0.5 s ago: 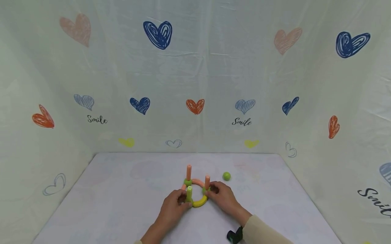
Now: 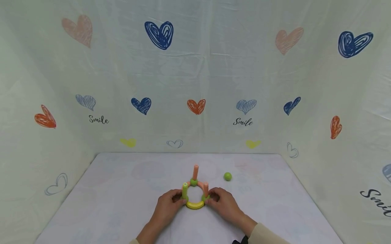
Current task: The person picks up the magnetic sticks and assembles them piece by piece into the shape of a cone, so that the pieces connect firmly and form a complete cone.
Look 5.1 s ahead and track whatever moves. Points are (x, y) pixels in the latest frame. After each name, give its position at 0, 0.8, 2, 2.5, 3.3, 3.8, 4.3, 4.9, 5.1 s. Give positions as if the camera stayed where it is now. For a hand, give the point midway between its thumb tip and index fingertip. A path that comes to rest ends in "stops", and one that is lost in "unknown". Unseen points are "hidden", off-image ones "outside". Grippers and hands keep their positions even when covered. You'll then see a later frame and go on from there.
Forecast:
green magnetic ball: (228, 176) (228, 176) (228, 175) (210, 169) (201, 167) (194, 175) stops
left hand: (184, 199) (183, 200) (183, 200) (183, 199) (183, 199) (184, 198) (184, 197) (185, 196) (186, 191)
right hand: (204, 200) (222, 183) (225, 176) (208, 170) (199, 169) (191, 176) (190, 177) (191, 178) (194, 178)

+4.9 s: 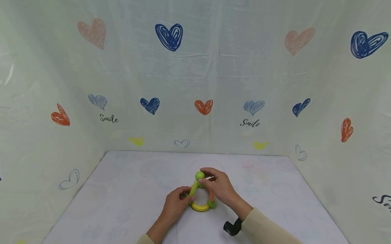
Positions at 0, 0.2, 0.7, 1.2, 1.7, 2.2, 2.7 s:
left hand: (191, 195) (193, 190) (198, 177) (200, 176) stops
right hand: (197, 177) (200, 178) (208, 189) (209, 193) (206, 190) (203, 188) (203, 186)

